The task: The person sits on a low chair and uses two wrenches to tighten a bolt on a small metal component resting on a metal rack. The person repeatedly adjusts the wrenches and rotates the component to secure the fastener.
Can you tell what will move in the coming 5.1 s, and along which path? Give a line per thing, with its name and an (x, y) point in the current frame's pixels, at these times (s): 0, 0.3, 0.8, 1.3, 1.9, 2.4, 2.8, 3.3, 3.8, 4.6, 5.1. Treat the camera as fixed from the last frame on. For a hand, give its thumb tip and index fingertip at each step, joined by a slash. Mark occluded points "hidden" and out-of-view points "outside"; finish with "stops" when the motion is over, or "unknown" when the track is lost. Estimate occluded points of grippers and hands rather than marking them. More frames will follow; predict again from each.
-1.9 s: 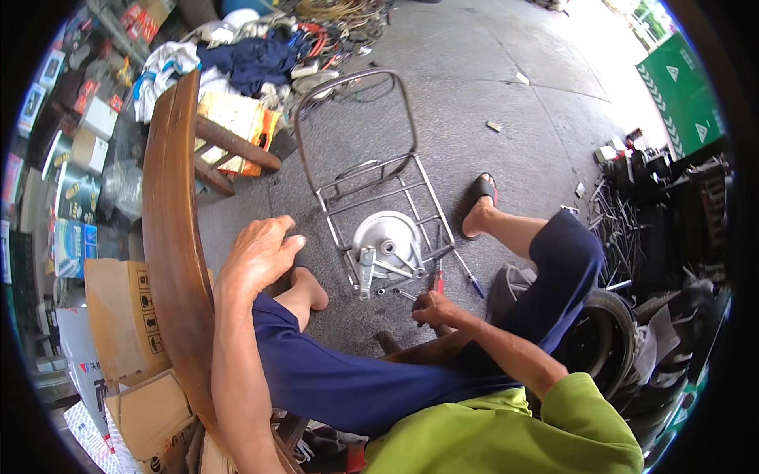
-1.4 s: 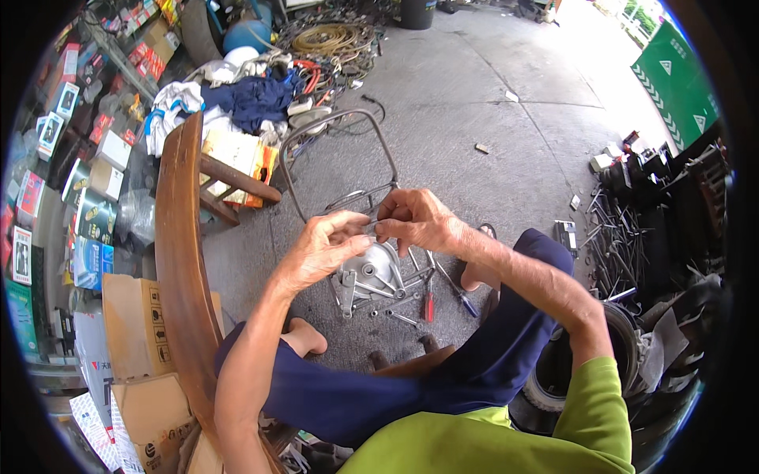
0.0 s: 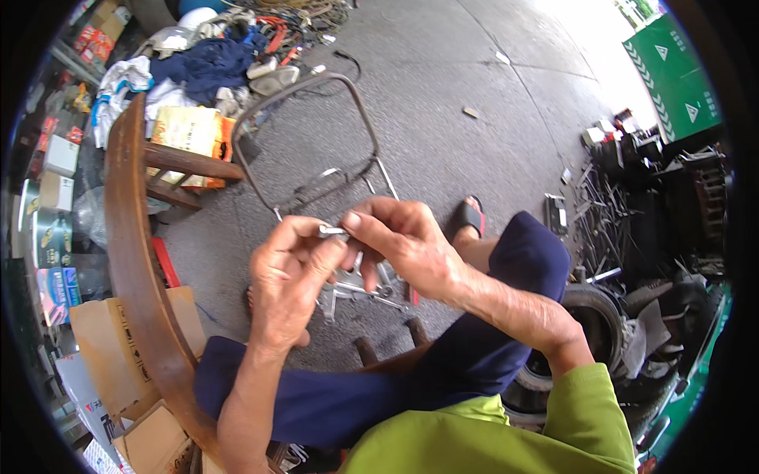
small steel bolt with nut: (333, 231) (337, 240) (261, 254) (254, 239) (264, 264) (264, 261) (267, 253) (265, 273) (272, 273) (249, 224) (280, 216)
second steel combination wrench: (389, 302) (389, 302) (389, 302) (389, 302) hidden hidden hidden hidden hidden hidden (347, 238)
left hand: (338, 237)/(337, 235) (330, 242)/(331, 236) (248, 241)/(265, 236) (241, 227)/(262, 228) (253, 254)/(263, 259) (264, 266)/(278, 263) (267, 256)/(281, 253) (269, 285)/(275, 268) (279, 283)/(281, 264) (262, 234)/(260, 227) (276, 222)/(282, 211)
right hand: (349, 216)/(344, 237) (368, 230)/(357, 249) (431, 270)/(426, 274) (407, 287)/(409, 287) (386, 307)/(386, 305) (385, 289)/(381, 287) (383, 314)/(388, 316) (379, 313)/(379, 313) (378, 312)/(376, 309) (414, 326)/(427, 321) (345, 250)/(321, 254)

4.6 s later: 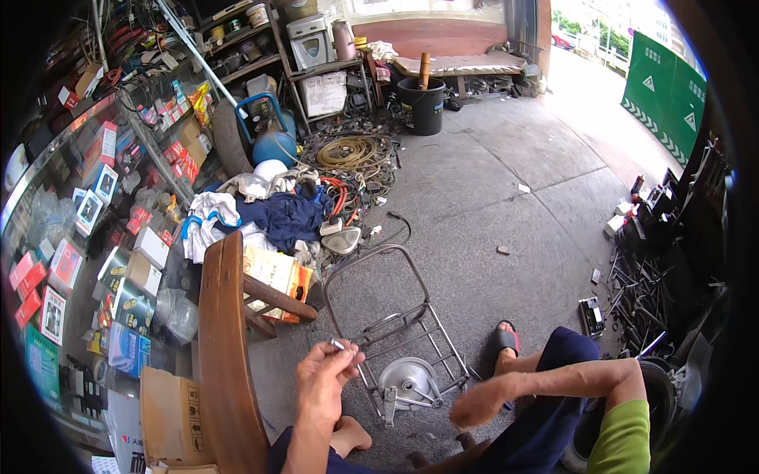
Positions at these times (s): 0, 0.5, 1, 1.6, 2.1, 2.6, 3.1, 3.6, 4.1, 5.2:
small steel bolt with nut: (338, 345) (360, 340) (371, 346) (389, 359) (386, 354) (392, 352) (383, 350) (390, 352) hidden hidden
silver combination wrench: hidden (404, 350) (403, 357) (419, 343) (419, 341) (418, 345) (413, 343) (419, 354) (415, 357) (416, 378)
left hand: (347, 351)/(345, 347) (358, 343)/(361, 337) (381, 352)/(379, 343) (388, 361)/(384, 348) (394, 361)/(376, 337) (395, 359)/(395, 347) (390, 357)/(387, 345) (392, 360)/(387, 347) (399, 367)/(408, 357) (385, 360)/(386, 350)
right hand: (458, 427)/(469, 423) (402, 358)/(386, 364) (399, 367)/(387, 377) (403, 354)/(403, 364) (409, 350)/(401, 366) (408, 353)/(399, 358) (405, 350)/(395, 358) (406, 361)/(404, 365) (402, 361)/(405, 372) (405, 361)/(401, 379)

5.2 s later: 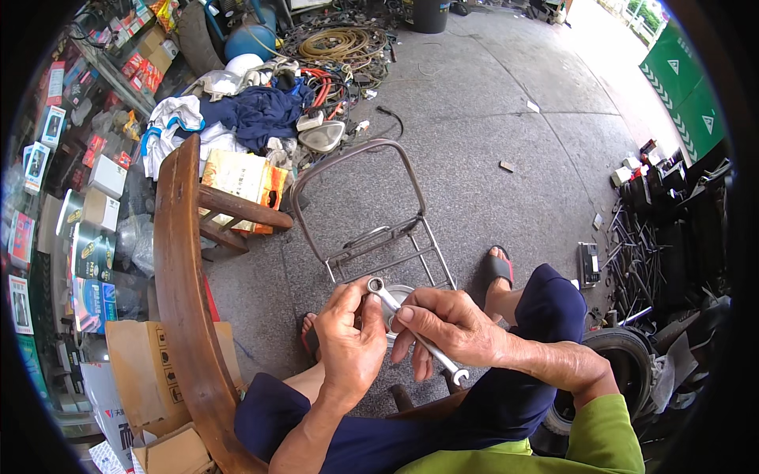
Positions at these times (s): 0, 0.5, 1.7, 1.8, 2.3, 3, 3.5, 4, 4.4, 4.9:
small steel bolt with nut: hidden hidden (369, 282) (370, 282) (389, 294) hidden hidden hidden hidden hidden
silver combination wrench: (417, 332) (419, 317) (447, 287) (446, 281) (447, 285) (438, 302) (435, 329) (427, 344) (429, 350) (455, 326)
second steel combination wrench: hidden hidden (359, 297) (360, 298) (374, 315) hidden hidden hidden hidden hidden
left hand: (375, 298)/(377, 284) (383, 305)/(387, 297) (363, 294)/(367, 272) (363, 293)/(367, 271) (393, 303)/(390, 268) (394, 307)/(406, 287) (386, 300)/(394, 284) (388, 297)/(397, 287) (389, 296)/(394, 284) (399, 316)/(412, 302)
right hand: (405, 308)/(397, 329) (413, 315)/(415, 340) (450, 301)/(452, 286) (446, 295)/(453, 283) (418, 306)/(427, 316) (415, 310)/(422, 314) (422, 306)/(414, 330) (417, 316)/(407, 338) (422, 314)/(404, 340) (442, 330)/(439, 336)

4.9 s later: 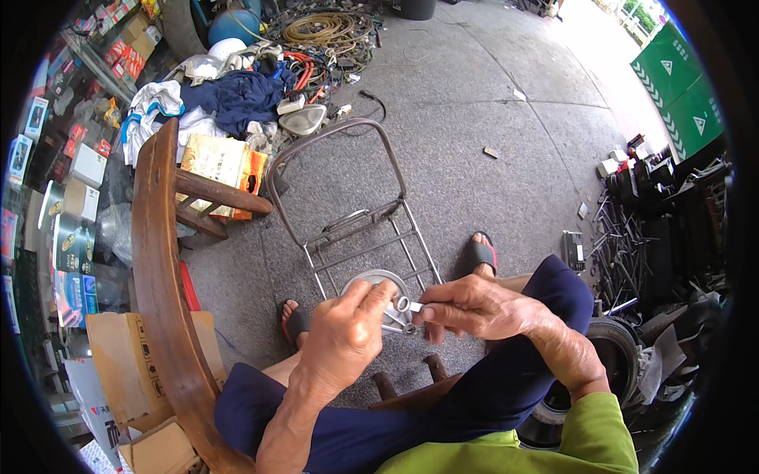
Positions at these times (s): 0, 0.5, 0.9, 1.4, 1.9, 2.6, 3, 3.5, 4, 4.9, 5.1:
small steel bolt with nut: hidden hidden hidden hidden (353, 241) hidden hidden (376, 268) (376, 269) (378, 273) (385, 275)
silver combination wrench: (436, 312) (449, 306) (439, 305) (416, 280) (388, 251) (415, 255) (408, 259) (417, 253) (412, 258) (412, 251) (406, 253)
second steel combination wrench: hidden hidden hidden hidden (355, 285) hidden hidden (363, 295) (364, 289) (355, 292) (344, 298)
left hand: (377, 301)/(390, 286) (394, 317)/(405, 305) (381, 330)/(382, 323) (370, 292)/(363, 283) (352, 254)/(356, 246) (382, 280)/(390, 265) (379, 287)/(384, 274) (372, 277)/(364, 253) (374, 277)/(369, 256) (386, 272)/(383, 270) (381, 271)/(380, 283)
right hand: (422, 316)/(420, 322) (444, 317)/(446, 303) (434, 318)/(432, 306) (409, 307)/(406, 288) (416, 289)/(400, 254) (401, 271)/(424, 275) (398, 282)/(405, 269) (394, 278)/(405, 284) (394, 286)/(404, 279) (400, 270)/(396, 282) (397, 273)/(392, 289)

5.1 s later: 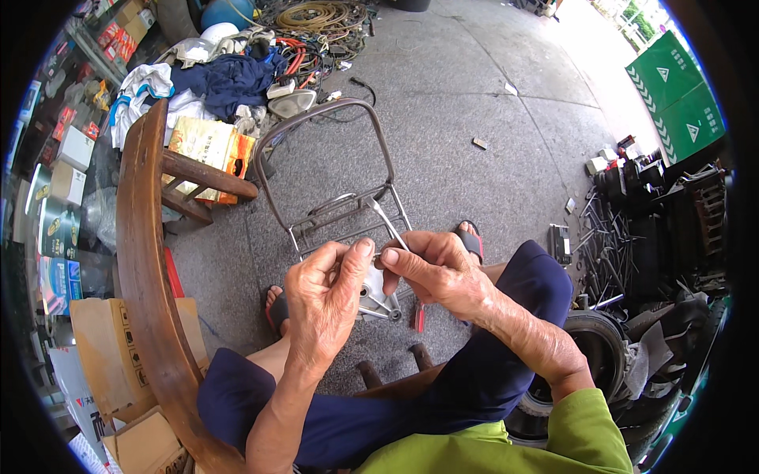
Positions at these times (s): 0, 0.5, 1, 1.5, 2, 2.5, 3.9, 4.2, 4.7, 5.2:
small steel bolt with nut: (374, 255) (357, 246) (370, 264) (375, 265) (370, 263) (363, 264) (315, 290) (320, 290) stops
silver combination wrench: (395, 233) (414, 230) (406, 229) (408, 229) (406, 226) (405, 230) (352, 285) stops
left hand: (369, 250)/(368, 263) (378, 263)/(373, 255) (371, 280)/(366, 271) (372, 263)/(370, 275) (365, 258)/(362, 268) (357, 246)/(360, 271) (305, 283)/(300, 296) (311, 284)/(310, 301) (312, 284)/(314, 296) (313, 284)/(314, 296)
right hand: (386, 253)/(379, 270) (382, 255)/(381, 263) (378, 259)/(380, 266) (380, 261)/(380, 264) (378, 261)/(381, 263) (377, 266)/(379, 265) (348, 298)/(355, 296) (347, 299)/(355, 299) (346, 300)/(351, 301) (346, 300)/(349, 296)

